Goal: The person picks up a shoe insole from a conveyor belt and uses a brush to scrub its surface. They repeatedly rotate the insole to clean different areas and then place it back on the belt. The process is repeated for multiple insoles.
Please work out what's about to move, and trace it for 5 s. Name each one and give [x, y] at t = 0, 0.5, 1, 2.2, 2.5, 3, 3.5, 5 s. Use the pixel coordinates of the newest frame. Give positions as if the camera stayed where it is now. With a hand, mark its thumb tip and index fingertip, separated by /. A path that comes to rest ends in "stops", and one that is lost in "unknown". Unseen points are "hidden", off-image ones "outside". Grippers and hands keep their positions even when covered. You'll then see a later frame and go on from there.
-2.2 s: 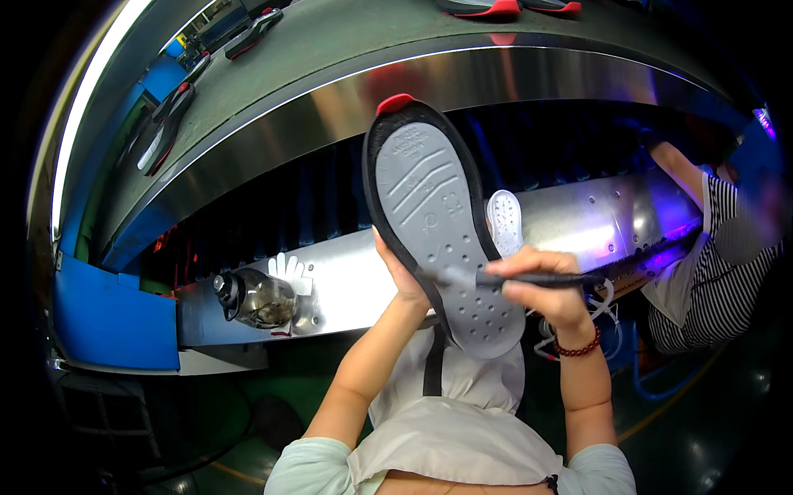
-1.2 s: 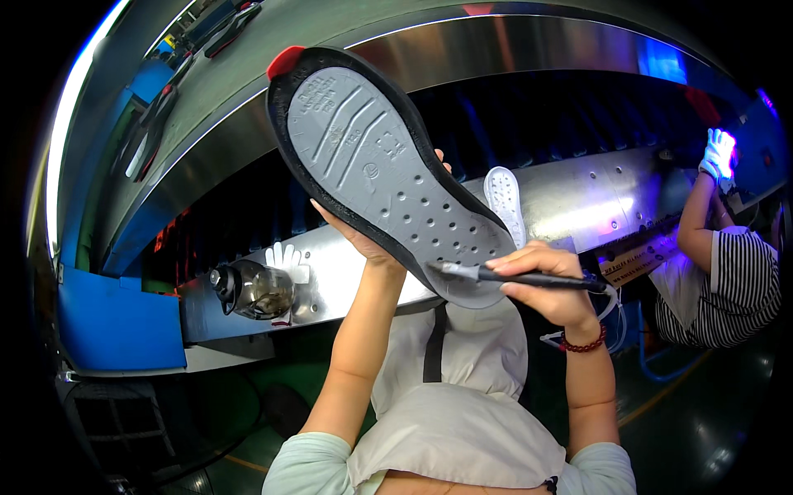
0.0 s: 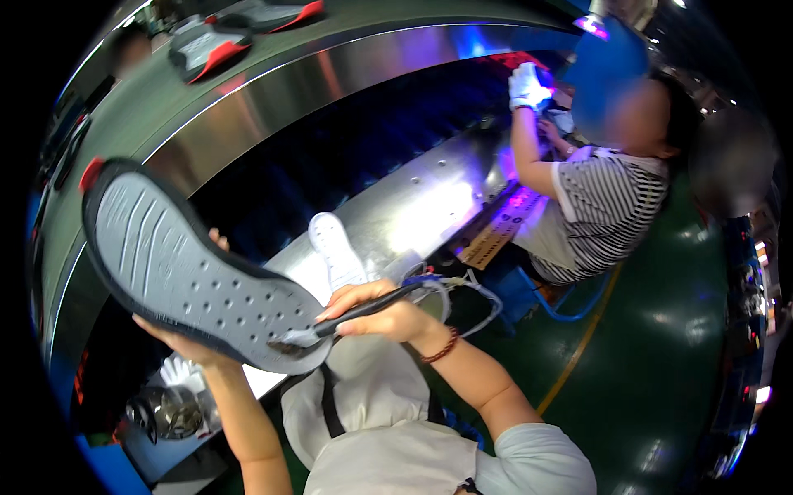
gray shoe sole with black rim and red toe: [198, 272] [240, 241] [315, 297] [285, 307] [280, 310] [291, 320] [261, 310] [192, 265]
black-handled brush with tube: [347, 318] [348, 370] [360, 360] [394, 326] [388, 325] [324, 289] [342, 359] [335, 319]
left hand: [136, 318]/[176, 235] [210, 340]/[235, 305] [252, 338]/[287, 297] [201, 329]/[240, 309] [184, 329]/[223, 308] [217, 295]/[277, 265] [190, 304]/[232, 259] [124, 313]/[156, 239]
right hand: [344, 334]/[329, 319] [362, 381]/[343, 375] [361, 375]/[345, 373] [389, 338]/[368, 342] [382, 343]/[363, 340] [315, 299]/[306, 287] [326, 373]/[312, 367] [347, 324]/[330, 308]

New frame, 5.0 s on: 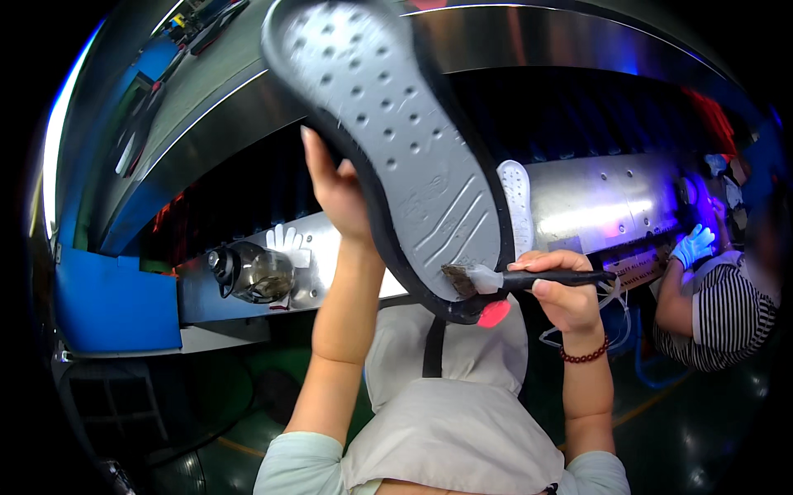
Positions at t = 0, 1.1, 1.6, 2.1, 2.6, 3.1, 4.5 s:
gray shoe sole with black rim and red toe: [403, 155] [450, 123] [486, 195] [482, 262] [476, 255] [484, 226] [443, 213]
black-handled brush with tube: [527, 280] [505, 260] [510, 269] [546, 280] [574, 282] [524, 258] [578, 253]
left hand: [289, 168]/[364, 110] [357, 193]/[408, 157] [411, 177]/[461, 179] [446, 228]/[464, 245] [420, 238]/[438, 248] [417, 234]/[451, 236] [381, 236]/[426, 224]
right hand: [534, 290]/[529, 269] [497, 275]/[487, 255] [504, 286]/[492, 271] [530, 297]/[518, 287] [558, 295]/[544, 287] [516, 269]/[506, 254] [589, 259]/[585, 245]

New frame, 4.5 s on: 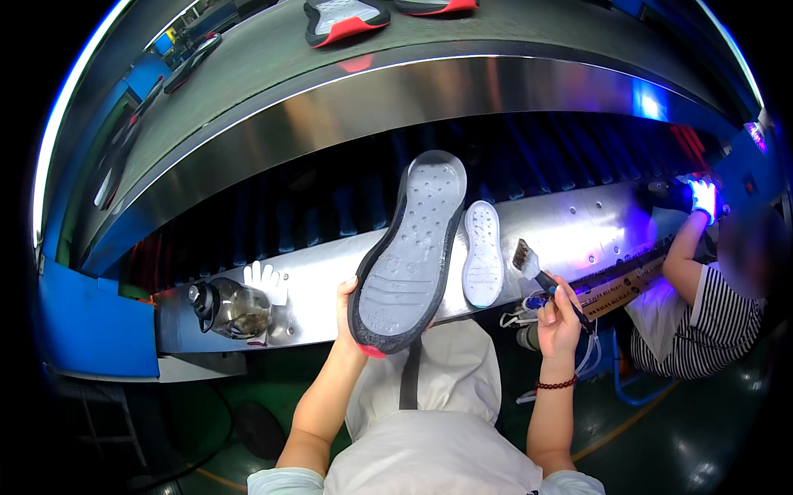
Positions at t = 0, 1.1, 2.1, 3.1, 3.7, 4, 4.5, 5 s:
gray shoe sole with black rim and red toe: [411, 254] [419, 265] [416, 263] [397, 256] [430, 264] [267, 140] [174, 91] [174, 91]
black-handled brush with tube: [549, 285] [460, 347] [555, 294] [533, 299] [521, 310] [517, 302] [513, 300] [519, 298]
gray shoe sole with black rim and red toe: [344, 20] [344, 20] [344, 20] [344, 20] [344, 20] [344, 20] [344, 20] outside
left hand: [351, 277]/[396, 264] [361, 292]/[403, 279] [353, 285]/[418, 270] [324, 300]/[393, 275] [314, 315]/[370, 289] [210, 224]/[287, 170] [298, 46]/[270, 31] [402, 24]/[394, 27]
right hand: [560, 290]/[556, 277] [456, 354]/[447, 341] [562, 297]/[560, 282] [538, 297]/[534, 287] [512, 304]/[518, 292] [512, 300]/[517, 289] [509, 297]/[512, 289] [511, 293]/[510, 285]

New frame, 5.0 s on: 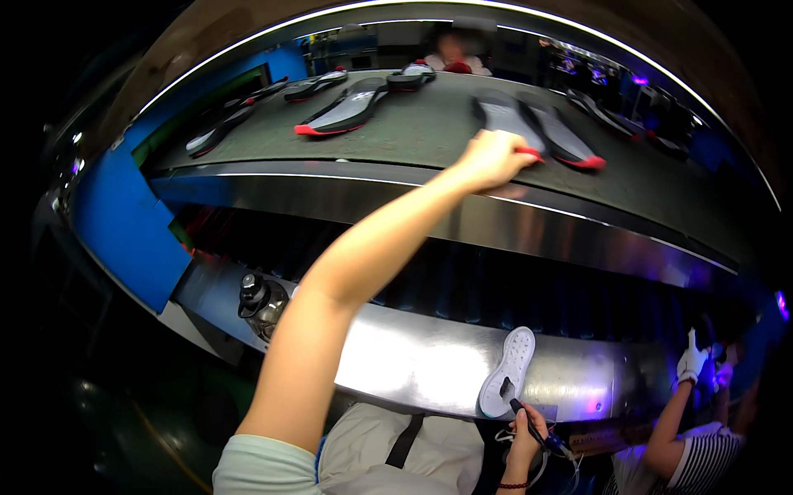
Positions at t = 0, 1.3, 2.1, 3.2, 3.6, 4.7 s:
black-handled brush with tube: [525, 417] [546, 402] [507, 390] [471, 375] [504, 366] [493, 419]
gray shoe sole with black rim and red toe: [506, 123] [395, 373] [437, 374] [451, 372] [443, 384] [428, 323]
left hand: [533, 160]/[525, 157] [357, 348]/[408, 341] [399, 334]/[444, 340] [421, 331]/[469, 344] [406, 329]/[459, 334] [371, 289]/[454, 270]
right hand: [520, 411]/[522, 404] [546, 407]/[552, 397] [500, 393]/[501, 380] [461, 377]/[467, 364] [486, 374]/[486, 360] [479, 426]/[479, 412]

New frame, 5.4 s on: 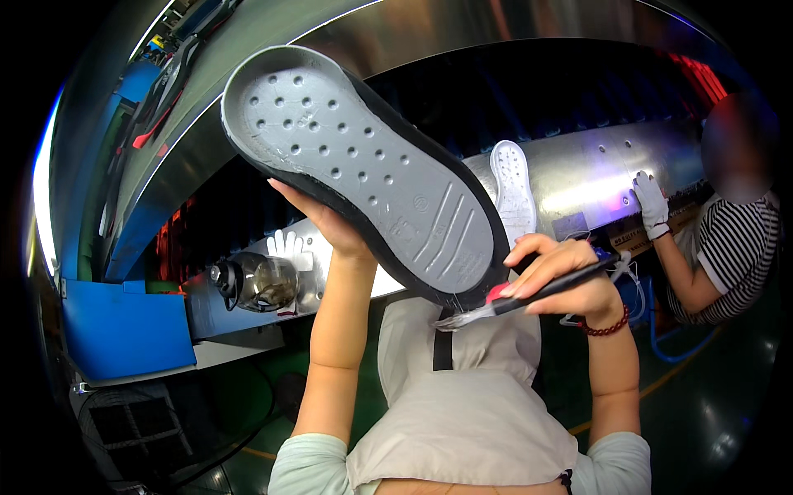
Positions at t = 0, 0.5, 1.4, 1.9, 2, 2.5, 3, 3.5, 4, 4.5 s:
black-handled brush with tube: [523, 297] [499, 262] [500, 257] [502, 270] [496, 258] [519, 270] [554, 282] [551, 299] [504, 191] [494, 299]
gray shoe sole with black rim and red toe: [372, 179] [399, 144] [423, 129] [447, 127] [452, 128] [493, 214] [476, 234] [397, 200] [461, 227] [428, 220]
left hand: [273, 189]/[329, 129] [328, 286]/[395, 192] [336, 222]/[388, 180] [343, 203]/[401, 169] [349, 199]/[405, 162] [417, 211]/[451, 221] [399, 228]/[431, 235] [334, 212]/[380, 198] [405, 206]/[463, 201] [370, 208]/[432, 196]
right hand: [529, 313]/[518, 296] [512, 268]/[507, 248] [496, 271]/[491, 255] [509, 289]/[501, 268] [488, 275]/[480, 256] [511, 288]/[499, 277] [546, 296]/[534, 293] [551, 320]/[548, 299] [496, 195]/[494, 184] [486, 304]/[481, 291]

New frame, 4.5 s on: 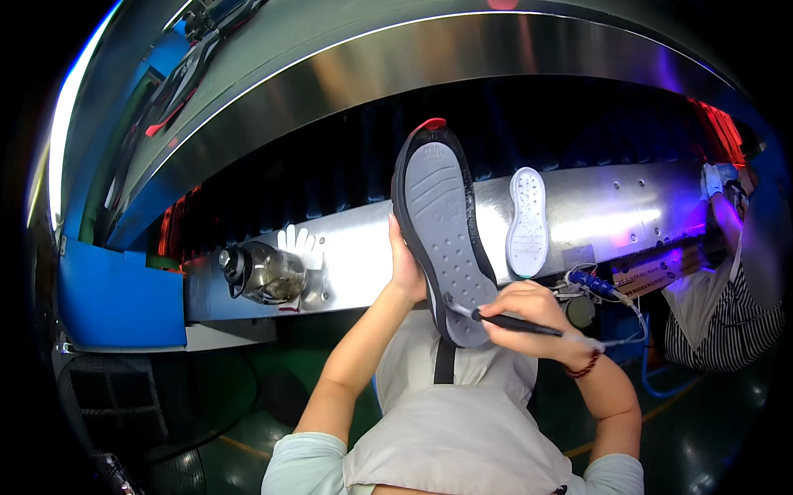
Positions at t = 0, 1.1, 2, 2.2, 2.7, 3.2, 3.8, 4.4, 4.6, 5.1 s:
black-handled brush with tube: [502, 319] [531, 294] [535, 312] [531, 309] [513, 308] [522, 289] [537, 290] [556, 276] [561, 307] [578, 290]
gray shoe sole with black rim and red toe: [444, 235] [409, 197] [389, 182] [399, 180] [466, 174] [491, 239] [481, 279] [467, 270] [459, 269] [452, 275]
left hand: [389, 217]/[450, 212] [336, 214]/[398, 165] [303, 189]/[377, 132] [297, 188]/[362, 136] [372, 239]/[434, 220] [418, 239]/[467, 226] [426, 241]/[474, 256] [380, 235]/[427, 241] [368, 236]/[414, 240] [350, 236]/[395, 238]
right hand: [494, 323]/[491, 310] [521, 312]/[513, 297] [533, 321]/[526, 304] [526, 314]/[518, 299] [512, 327]/[504, 307] [518, 313]/[508, 298] [529, 319]/[519, 307] [553, 298]/[547, 284] [559, 314]/[552, 300] [571, 302]/[564, 288]

